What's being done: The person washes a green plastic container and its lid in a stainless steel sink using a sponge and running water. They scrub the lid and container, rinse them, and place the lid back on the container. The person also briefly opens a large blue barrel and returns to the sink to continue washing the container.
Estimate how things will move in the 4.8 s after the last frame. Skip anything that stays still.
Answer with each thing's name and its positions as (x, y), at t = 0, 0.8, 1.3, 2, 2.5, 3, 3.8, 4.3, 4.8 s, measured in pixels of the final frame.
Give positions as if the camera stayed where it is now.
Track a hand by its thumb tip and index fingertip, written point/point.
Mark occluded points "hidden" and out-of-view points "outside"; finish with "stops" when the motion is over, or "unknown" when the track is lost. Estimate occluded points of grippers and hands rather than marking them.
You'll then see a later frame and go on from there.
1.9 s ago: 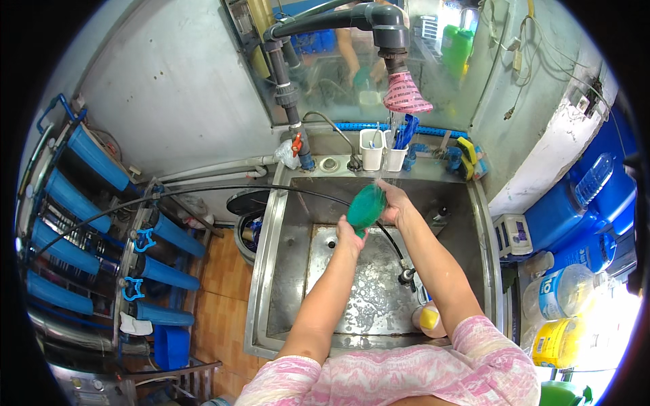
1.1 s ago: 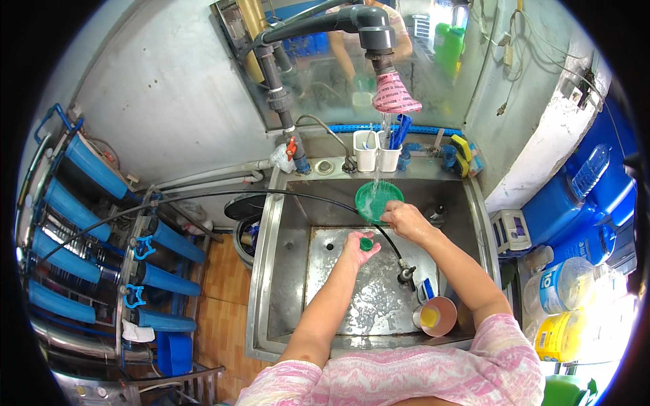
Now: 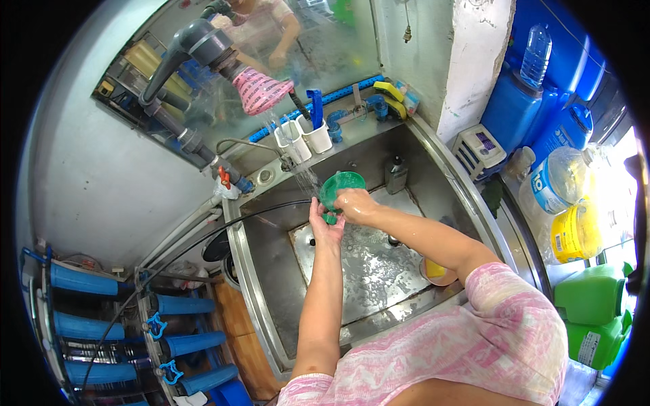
large round green lid: (342, 190) (336, 208) (320, 211) (322, 166) (287, 189) (323, 173) (343, 195) (348, 207) (346, 196)
small green cap: (330, 217) hidden hidden (330, 211) (334, 211) (335, 206) (327, 183) (322, 168) (321, 182)
left hand: (312, 199)/(327, 199) (312, 207)/(314, 205) (303, 208)/(307, 202) (320, 202)/(327, 204) (323, 198)/(329, 201) (322, 195)/(331, 196) (310, 180)/(324, 181) (298, 161)/(322, 159) (293, 168)/(319, 167)
right hand: (343, 218)/(340, 213) (335, 202)/(334, 194) (332, 229)/(324, 212) (340, 145)/(316, 156) (307, 209)/(295, 198) (346, 202)/(335, 199) (315, 176)/(331, 177) (334, 198)/(316, 181) (329, 196)/(316, 182)

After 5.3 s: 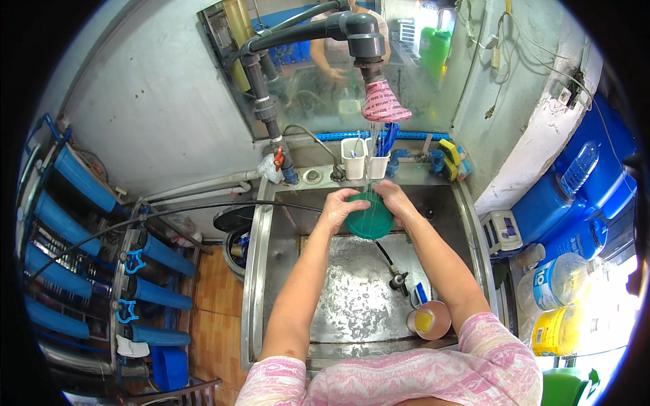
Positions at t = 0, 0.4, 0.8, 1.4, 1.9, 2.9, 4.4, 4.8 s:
large round green lid: (369, 216) (372, 195) (366, 192) (361, 204) (361, 216) (359, 201) (351, 193) (364, 198)
left hand: (367, 205)/(364, 197) (374, 186)/(356, 171) (354, 171)/(369, 174) (369, 207)/(332, 188) (345, 192)/(362, 195) (353, 183)/(366, 183) (333, 177)/(353, 182) (299, 176)/(306, 180)
right hand: (370, 183)/(368, 190) (386, 172)/(369, 176) (370, 190)/(367, 195) (378, 180)/(365, 188) (349, 203)/(350, 206) (362, 188)/(358, 193) (371, 209)/(370, 198) (371, 217)/(366, 208)

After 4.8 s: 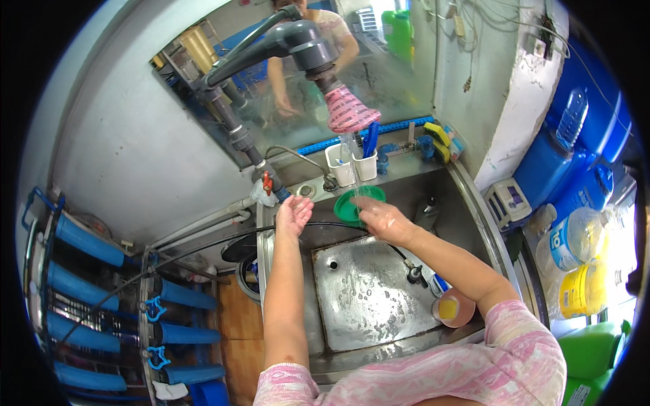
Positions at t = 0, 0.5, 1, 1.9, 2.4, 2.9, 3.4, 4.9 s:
large round green lid: (359, 204) (348, 198) (381, 305) (405, 273) (404, 270) (406, 270) (413, 270) (403, 272)
small metal valve lever: (411, 132) (411, 132) (411, 132) (421, 138) (400, 147) (414, 135) (398, 146) (397, 147)
left hand: (292, 194)/(301, 197) (253, 182)/(273, 188) (265, 178)/(269, 189) (425, 145)/(413, 129) (387, 146)/(377, 146) (419, 140)/(408, 129) (384, 145)/(379, 145) (387, 146)/(378, 141)
right hand: (370, 222)/(363, 214) (358, 214)/(362, 194) (383, 307)/(379, 299) (410, 273)/(413, 266) (412, 271)/(414, 264) (416, 268)/(416, 264) (422, 270)/(422, 266) (412, 271)/(415, 267)

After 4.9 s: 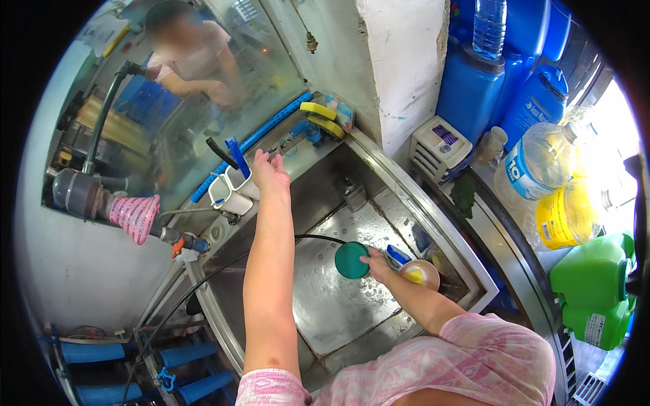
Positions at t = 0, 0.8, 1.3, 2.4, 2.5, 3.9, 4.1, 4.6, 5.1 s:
large round green lid: (352, 260) (352, 260) (352, 260) (365, 255) (364, 253) (303, 323) (355, 341) (592, 358) hidden
small green cap: hidden hidden hidden hidden hidden hidden hidden (554, 352) (568, 367)
small metal valve lever: (272, 152) (274, 150) (278, 131) (274, 144) (283, 125) hidden hidden hidden hidden
left hand: (266, 153)/(258, 150) (265, 154)/(258, 149) (290, 135)/(280, 121) (272, 138)/(266, 130) (291, 131)/(282, 118) (315, 339)/(296, 299) (370, 358)/(345, 305) (573, 378)/(605, 341) unknown
right hand: (360, 257)/(365, 248) (360, 258)/(363, 249) (362, 255)/(362, 248) (375, 250)/(373, 245) (374, 249)/(372, 243) (382, 339)/(370, 332) (458, 337)/(451, 327) (550, 354)/(552, 349) (568, 367)/(571, 362)

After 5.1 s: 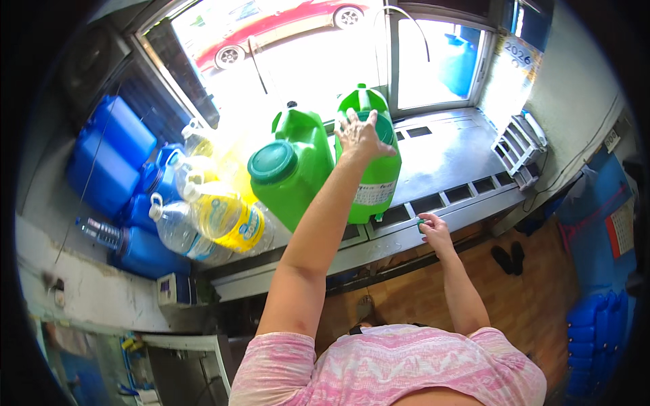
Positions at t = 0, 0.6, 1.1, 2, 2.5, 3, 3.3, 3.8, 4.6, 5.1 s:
large round green lid: (372, 130) (367, 143) (367, 144) (368, 150) (368, 149) (368, 148) (367, 147) (369, 144) (371, 118) (371, 118)
small green cap: (421, 223) (437, 134) (420, 110) (416, 109) (416, 111) (413, 109) (411, 108) (394, 103) (349, 81) (349, 81)
green jug with white label: (369, 162) (387, 160) (391, 156) (392, 153) (393, 154) (394, 150) (394, 148) (390, 146) (388, 136) (368, 138)
green jug with black cap: (292, 167) (292, 167) (292, 167) (292, 167) (292, 167) (292, 167) (292, 167) (292, 167) (292, 167) (303, 157)
left hand: (394, 156)/(372, 111) (362, 182)/(380, 137) (365, 191)/(385, 142) (372, 197)/(383, 148) (371, 197)/(384, 146) (368, 194)/(384, 143) (372, 194)/(381, 142) (380, 187)/(379, 136) (265, 167)/(232, 189) (300, 151)/(268, 180)
right hand: (420, 224)/(419, 217) (435, 136)/(440, 133) (416, 104)/(417, 107) (417, 108)/(416, 109) (410, 101)/(417, 114) (415, 101)/(409, 104) (405, 93)/(410, 106) (390, 97)/(389, 96) (407, 163)/(405, 111) (396, 155)/(377, 117)

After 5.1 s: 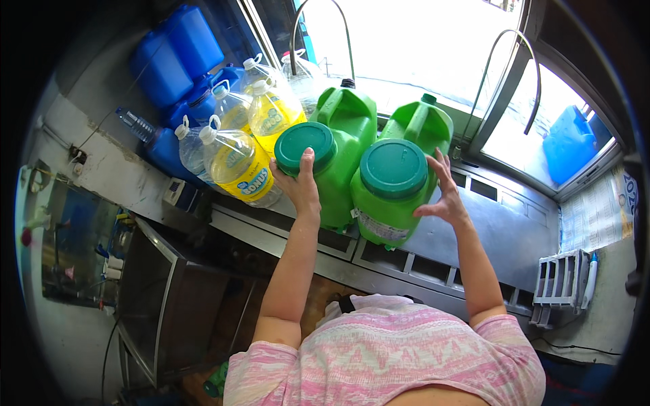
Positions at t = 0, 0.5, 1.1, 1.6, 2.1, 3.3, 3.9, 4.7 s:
green jug with black cap: (330, 150) (332, 163) stops
green jug with stickered lid: (216, 382) (216, 382) (216, 382) (216, 382) (216, 382) (222, 380) (236, 377) outside
left hand: (308, 153)/(274, 159) (326, 202)/(306, 196) (324, 301)/(318, 290) (303, 396)/(301, 398) (302, 405)/(304, 405) (223, 377)/(230, 377) (235, 376)/(240, 374) outside
right hand: (412, 215)/(425, 157) (432, 215)/(437, 200) (398, 238)/(400, 240) (288, 327)/(287, 326) (210, 368)/(211, 366) (145, 349)/(137, 341) (150, 349)/(143, 341) (159, 351)/(159, 351)

